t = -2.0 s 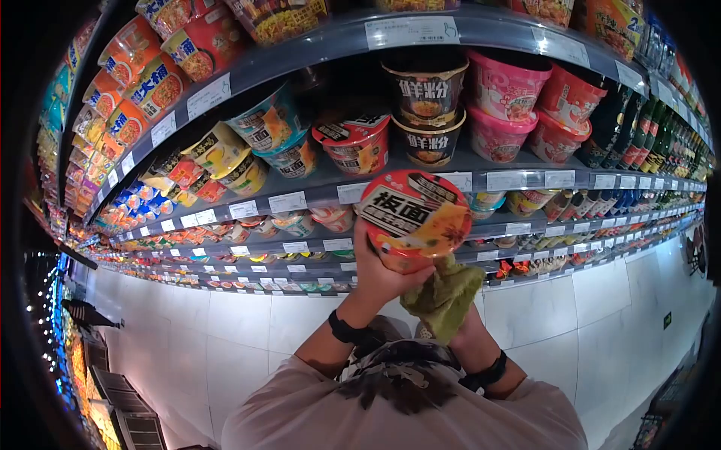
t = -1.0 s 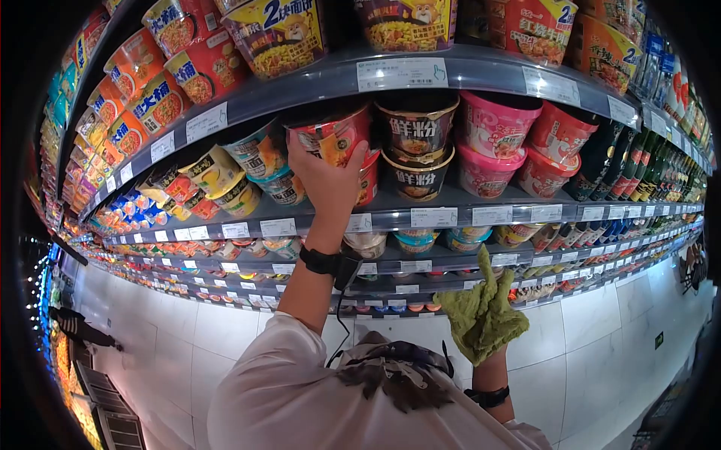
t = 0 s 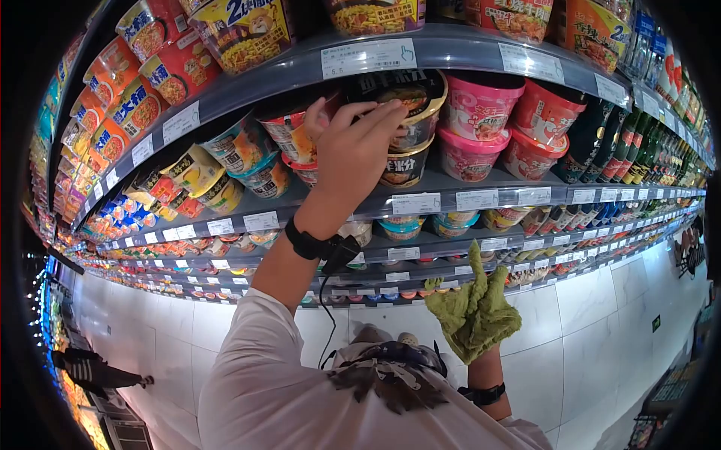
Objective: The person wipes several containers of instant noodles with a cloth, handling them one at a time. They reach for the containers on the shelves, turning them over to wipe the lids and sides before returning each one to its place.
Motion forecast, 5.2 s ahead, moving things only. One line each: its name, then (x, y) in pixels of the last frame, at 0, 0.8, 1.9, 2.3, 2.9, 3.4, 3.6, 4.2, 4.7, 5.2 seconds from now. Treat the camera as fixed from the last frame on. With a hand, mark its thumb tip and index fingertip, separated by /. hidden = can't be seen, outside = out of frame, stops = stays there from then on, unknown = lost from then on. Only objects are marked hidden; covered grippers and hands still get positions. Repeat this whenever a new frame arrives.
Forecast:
black noodle bowl with gold rim: (408, 107) (418, 278) (402, 344) (392, 347) (358, 345) (404, 331) (438, 321) (492, 276) (412, 124) (400, 109)
green cloth: (473, 312) (462, 322) (415, 332) (425, 333) (406, 361) (435, 362) (469, 354) (504, 333) (516, 291) (515, 272)
left hand: (393, 128)/(399, 110) (425, 326)/(377, 247) (412, 365)/(425, 317) (371, 365)/(379, 315) (349, 376)/(334, 309) (363, 325)/(369, 290) (432, 366)/(412, 285) (497, 321)/(461, 255) (452, 150)/(371, 124) (431, 115)/(361, 94)
right hand: (511, 271)/(479, 242) (457, 284)/(429, 272) (404, 351)/(399, 316) (428, 326)/(416, 306) (395, 338)/(385, 319) (435, 327)/(420, 309) (461, 315)/(443, 300) (509, 286)/(486, 278) (522, 246)/(494, 243) (500, 245)/(505, 232)

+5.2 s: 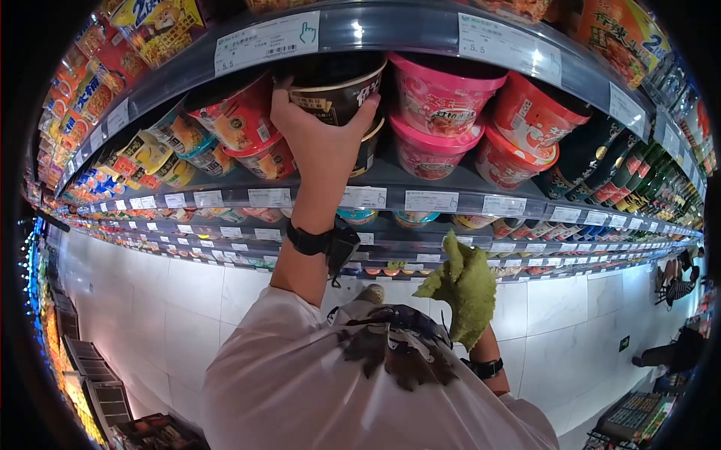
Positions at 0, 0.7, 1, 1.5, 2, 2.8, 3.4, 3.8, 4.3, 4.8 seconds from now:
pink noodle bowl: (444, 97) (459, 101) (471, 102) (447, 131) (486, 338) (492, 345) (455, 327) (462, 331) (497, 349) (475, 362)
green cloth: (463, 288) (460, 294) (468, 306) (479, 323) (469, 248) (522, 360) (480, 329) (489, 332) (499, 381) (467, 396)
left hand: (374, 102)/(285, 78) (450, 116)/(455, 69) (451, 126)/(458, 90) (440, 200)/(455, 182) (453, 371)/(473, 381) (473, 375)/(498, 318) (449, 353)/(456, 299) (450, 362)/(464, 299) (472, 350)/(476, 296) (442, 395)/(480, 323)
right hand: (451, 256)/(461, 241) (445, 268)/(456, 258) (454, 278)/(466, 269) (491, 285)/(467, 280) (483, 305)/(459, 297) (498, 330)/(500, 306) (470, 343)/(473, 317) (475, 347)/(482, 321) (509, 332)/(495, 312) (491, 330)/(476, 310)

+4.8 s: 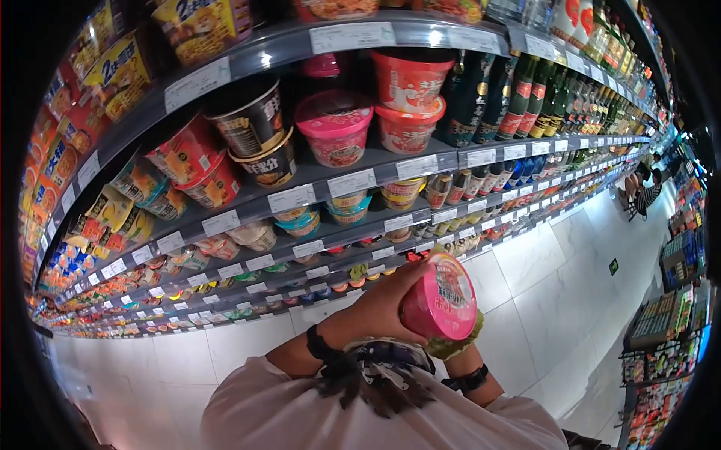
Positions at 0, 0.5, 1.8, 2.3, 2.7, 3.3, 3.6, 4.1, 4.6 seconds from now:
pink noodle bowl: (439, 298) (351, 148) (326, 93) stops
red and white noodle bowl: (411, 81) (411, 81) (425, 82) (434, 87) (447, 115) (442, 254) (425, 255) (417, 258) (414, 240)
green cloth: (456, 343) (411, 327) (451, 338) (457, 335) (455, 319) (438, 326) (451, 311) (452, 312) (418, 275)
left hand: (423, 341)/(425, 259) (365, 207)/(294, 154) (414, 86)/(413, 55) (403, 82)/(417, 73) (409, 149)/(429, 135) (439, 317)/(399, 222) (427, 310)/(392, 237) (417, 311)/(386, 239) (412, 289)/(405, 231)
right hand: (448, 272)/(427, 262) (414, 277)/(388, 273) (467, 297)/(448, 285) (473, 295)/(453, 282) (472, 276)/(450, 263) (444, 266)/(424, 256) (441, 269)/(422, 259) (462, 265)/(445, 251) (424, 292)/(419, 261)

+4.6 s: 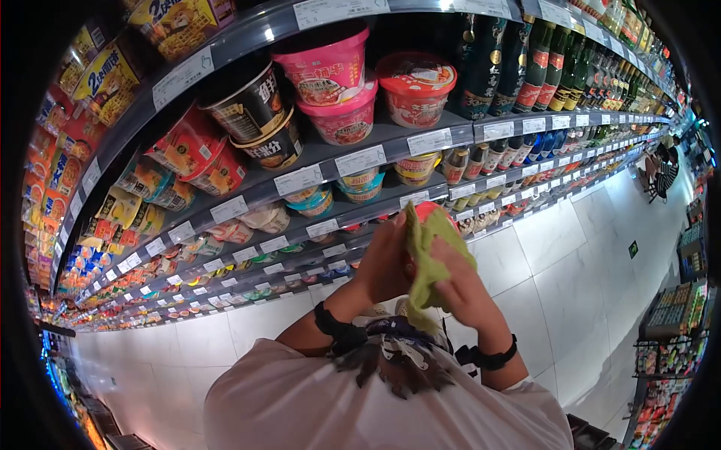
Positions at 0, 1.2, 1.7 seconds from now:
red and white noodle bowl: (428, 219) (444, 40) (439, 43)
green cloth: (430, 259) (496, 296) (502, 291)
left hand: (425, 272)/(415, 211) (472, 65)/(402, 17) (465, 51)/(404, 15)
right hand: (436, 277)/(432, 243) (520, 289)/(507, 291) (521, 279)/(517, 268)

